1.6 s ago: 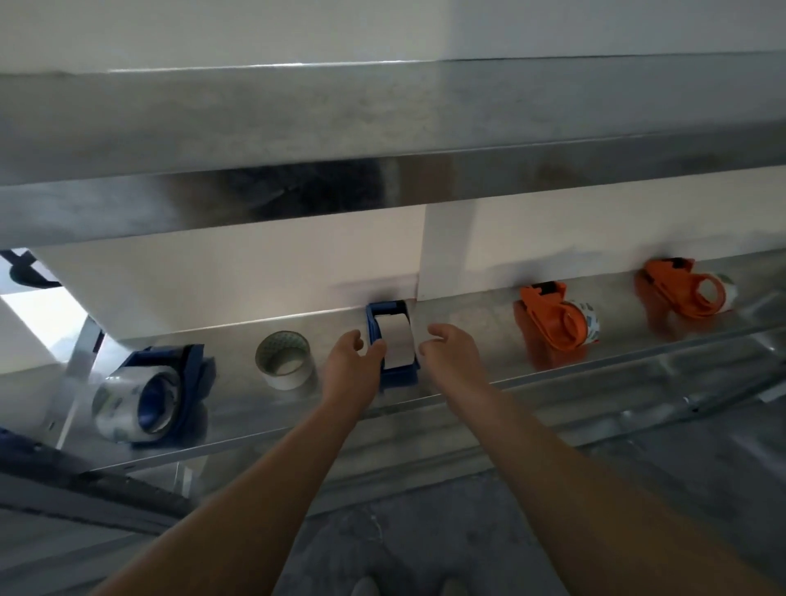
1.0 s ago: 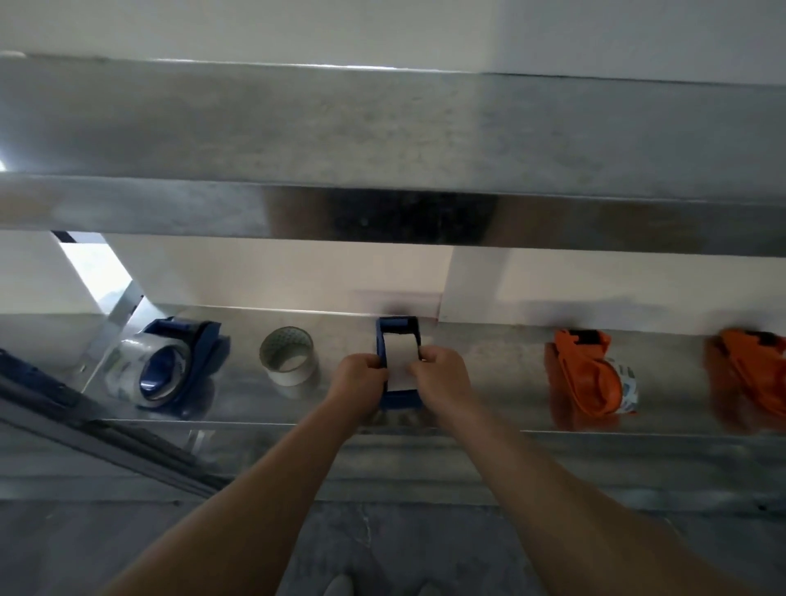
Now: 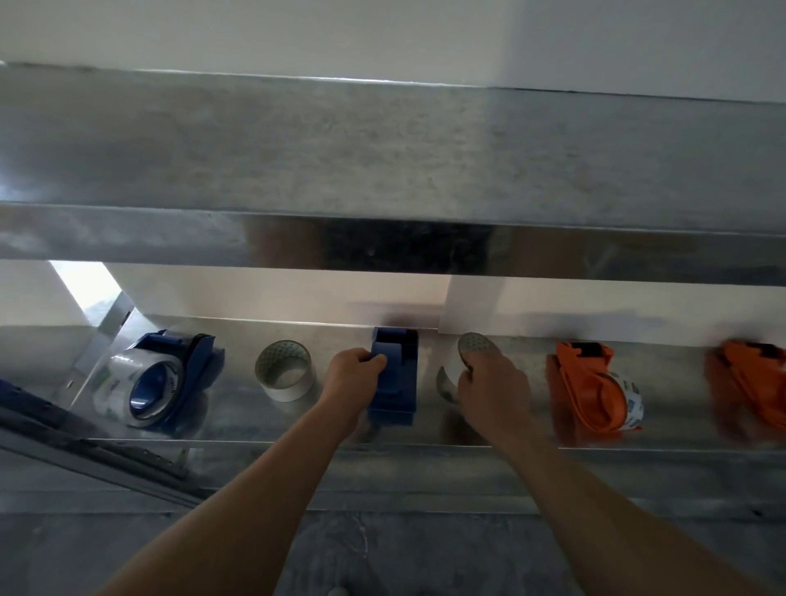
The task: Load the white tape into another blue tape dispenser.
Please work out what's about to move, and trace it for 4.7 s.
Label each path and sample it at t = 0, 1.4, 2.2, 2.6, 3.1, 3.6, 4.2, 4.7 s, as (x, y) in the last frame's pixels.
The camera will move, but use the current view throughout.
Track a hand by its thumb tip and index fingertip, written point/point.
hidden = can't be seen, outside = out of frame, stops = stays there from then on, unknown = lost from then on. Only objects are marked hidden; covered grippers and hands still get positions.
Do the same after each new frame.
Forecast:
empty cardboard tape core: (468, 362) (476, 366) (487, 365) stops
left hand: (383, 357)/(388, 367) (415, 347)/(390, 322) (672, 438)/(656, 417) outside outside outside outside outside
right hand: (470, 370)/(461, 355) (483, 362)/(474, 361) outside/(766, 507) outside outside outside outside outside

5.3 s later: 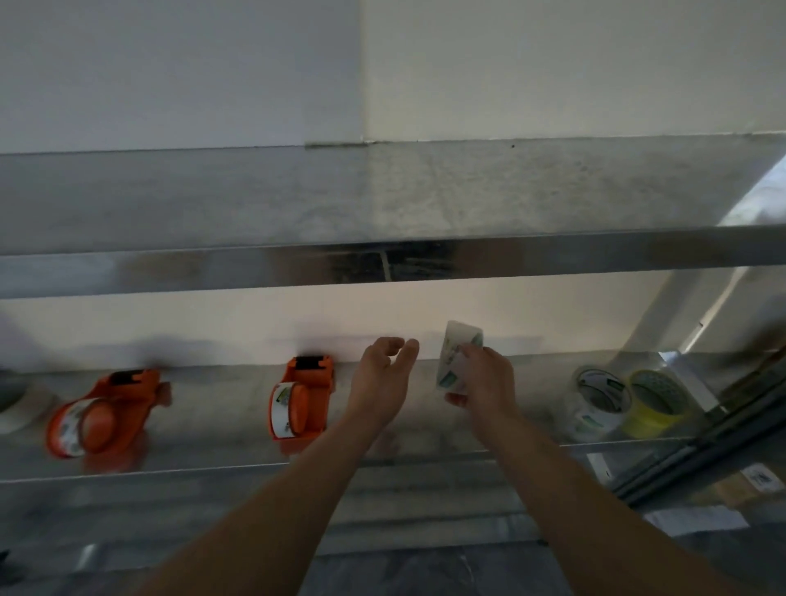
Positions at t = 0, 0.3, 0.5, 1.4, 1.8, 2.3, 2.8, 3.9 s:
white tape roll with green print: (459, 356) (412, 352) (360, 359) (30, 438) outside outside outside outside
left hand: (411, 337)/(405, 339) (336, 343)/(340, 343) (268, 355)/(279, 353) outside outside outside outside outside
right hand: (464, 348)/(458, 349) (411, 347)/(400, 350) (352, 357)/(338, 363) outside outside outside outside outside

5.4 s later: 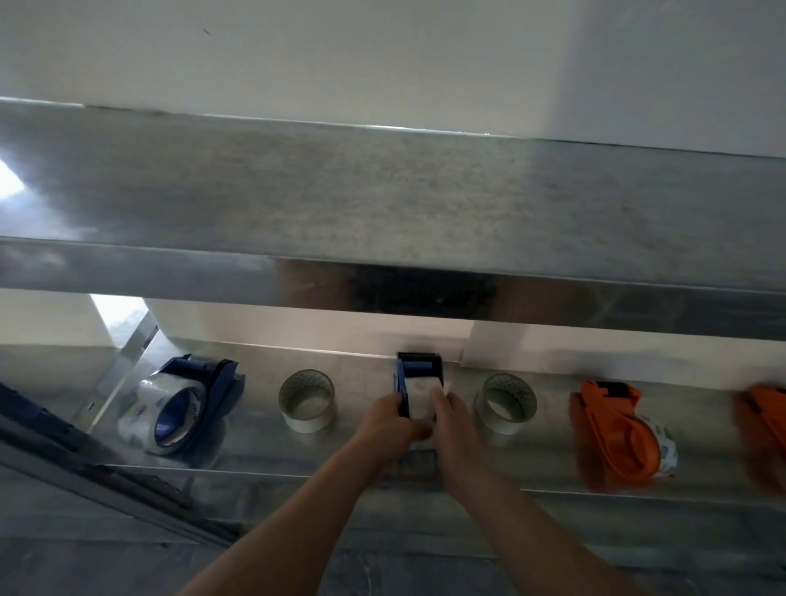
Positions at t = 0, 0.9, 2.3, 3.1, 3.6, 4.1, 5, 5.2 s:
blue tape dispenser: (420, 391) (424, 403) (440, 386) (446, 403) (441, 415) (440, 418) (439, 405) (447, 402)
white tape roll with green print: (422, 402) (421, 411) (408, 398) (402, 406) (419, 381) (416, 384) (406, 406) (413, 408)
left hand: (433, 432)/(431, 412) (419, 421)/(422, 404) (374, 386)/(380, 382) (393, 376)/(411, 386) (411, 363)/(414, 372) (413, 374)/(414, 373) (396, 331)/(401, 336) (400, 350)/(402, 353)
right hand: (429, 388)/(417, 393) (446, 393)/(420, 408) (443, 412)/(429, 388) (433, 456)/(419, 404) (430, 444)/(433, 398) (436, 457)/(432, 404) (435, 453)/(423, 413) (440, 446)/(432, 417)

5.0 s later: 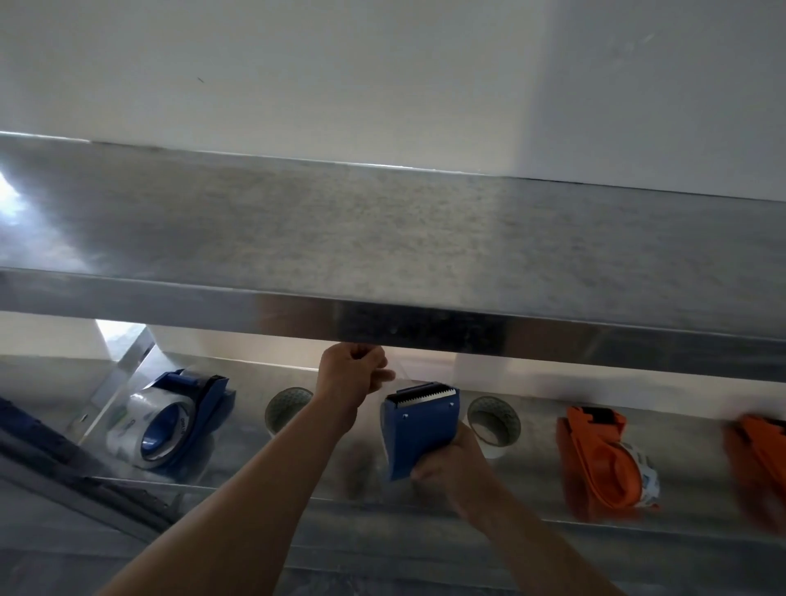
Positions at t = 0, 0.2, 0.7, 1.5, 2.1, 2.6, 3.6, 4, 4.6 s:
blue tape dispenser: (420, 428) (428, 425) (424, 431) (391, 441) (387, 438) (384, 445) (415, 427) (416, 429) (422, 429)
white tape roll with green print: (386, 428) (392, 430) (382, 441) hidden hidden hidden (377, 430) (372, 437) (386, 438)
left hand: (379, 353)/(384, 358) (381, 372)/(383, 375) (368, 387)/(370, 386) (374, 366)/(375, 372) (369, 350)/(372, 349) (353, 352)/(359, 355) (359, 350)/(370, 360) (349, 353)/(365, 366) (368, 354)/(383, 367)
right hand: (411, 476)/(402, 435) (417, 469)/(411, 440) (413, 475)/(399, 437) (390, 487)/(388, 441) (376, 467)/(377, 427) (374, 478)/(384, 432) (400, 482)/(396, 436) (399, 485)/(395, 436) (408, 484)/(406, 438)

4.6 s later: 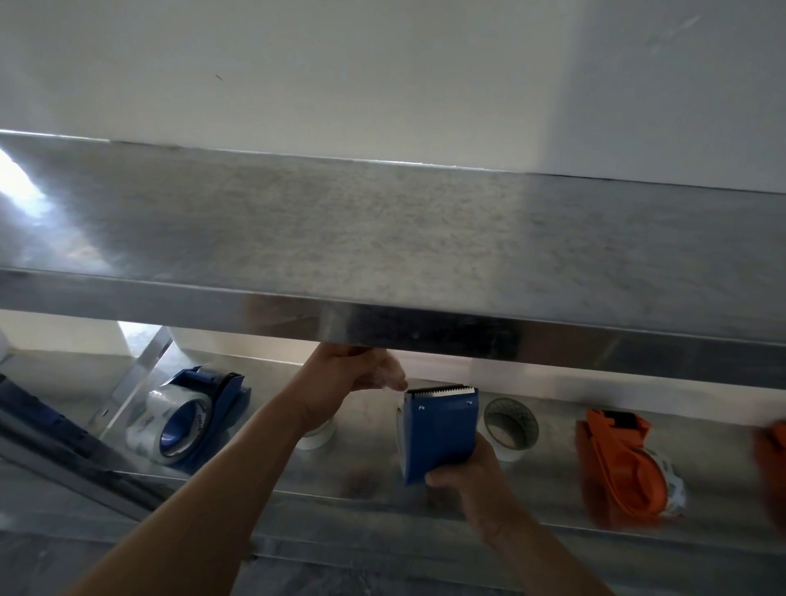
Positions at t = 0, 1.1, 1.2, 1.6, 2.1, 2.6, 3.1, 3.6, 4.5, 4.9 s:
blue tape dispenser: (438, 431) (416, 446) (416, 445) (416, 445) (420, 445) (422, 443) (422, 448) (426, 447) (434, 457) (433, 453)
left hand: (385, 355)/(400, 369) (395, 349)/(402, 348) (396, 348)/(405, 347) (392, 346)/(405, 347) (402, 348)/(418, 346) (407, 352)/(412, 352) (399, 361)/(408, 370) (397, 357)/(409, 375) (395, 350)/(410, 356) (401, 340)/(411, 346)
right hand: (425, 487)/(422, 439) (415, 502)/(409, 445) (412, 501)/(409, 442) (400, 484)/(403, 436) (405, 479)/(410, 437) (408, 475)/(416, 432) (407, 481)/(414, 440) (410, 479)/(420, 436) (420, 483)/(425, 448) (419, 472)/(420, 447)

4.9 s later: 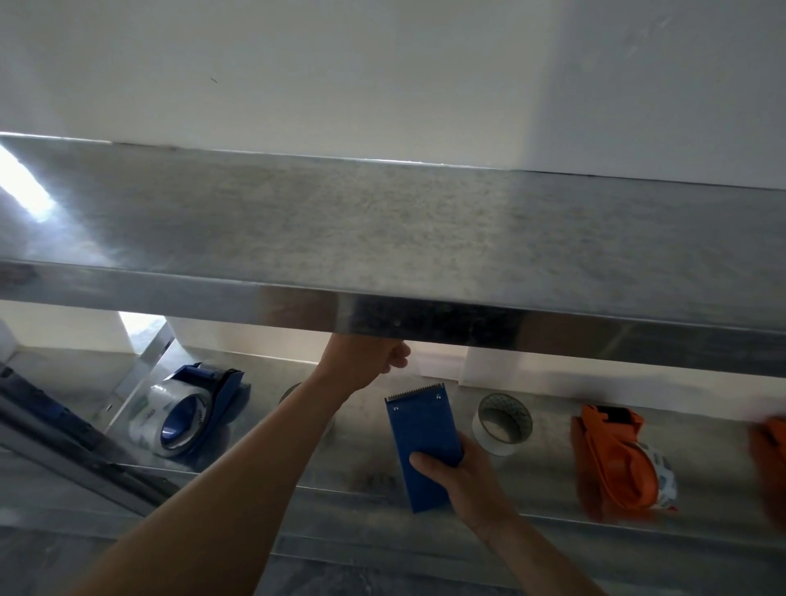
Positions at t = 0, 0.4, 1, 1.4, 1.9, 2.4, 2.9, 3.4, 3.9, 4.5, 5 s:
blue tape dispenser: (425, 445) (418, 449) (423, 435) (418, 423) (418, 419) (423, 410) (421, 408) (417, 429) (405, 435) (397, 436) (393, 439)
white tape roll with green print: hidden hidden hidden hidden (378, 447) (393, 428) (395, 424) (404, 429) (400, 435) (393, 439) (389, 446)
left hand: (394, 335)/(403, 341) (387, 339)/(397, 348) (418, 402)/(417, 403) (415, 424)/(426, 391) (377, 407)/(401, 415) (377, 409)/(391, 401) (392, 405)/(372, 380) (423, 432)/(398, 388) (406, 439)/(405, 404) (397, 440)/(393, 401) (393, 448)/(379, 400)
right hand: (410, 462)/(414, 439) (404, 469)/(410, 444) (400, 430)/(405, 433) (421, 389)/(397, 409) (438, 389)/(408, 402) (441, 386)/(424, 405) (446, 393)/(425, 399) (411, 431)/(409, 418) (407, 435)/(394, 429) (411, 436)/(408, 449) (410, 439)/(410, 455)

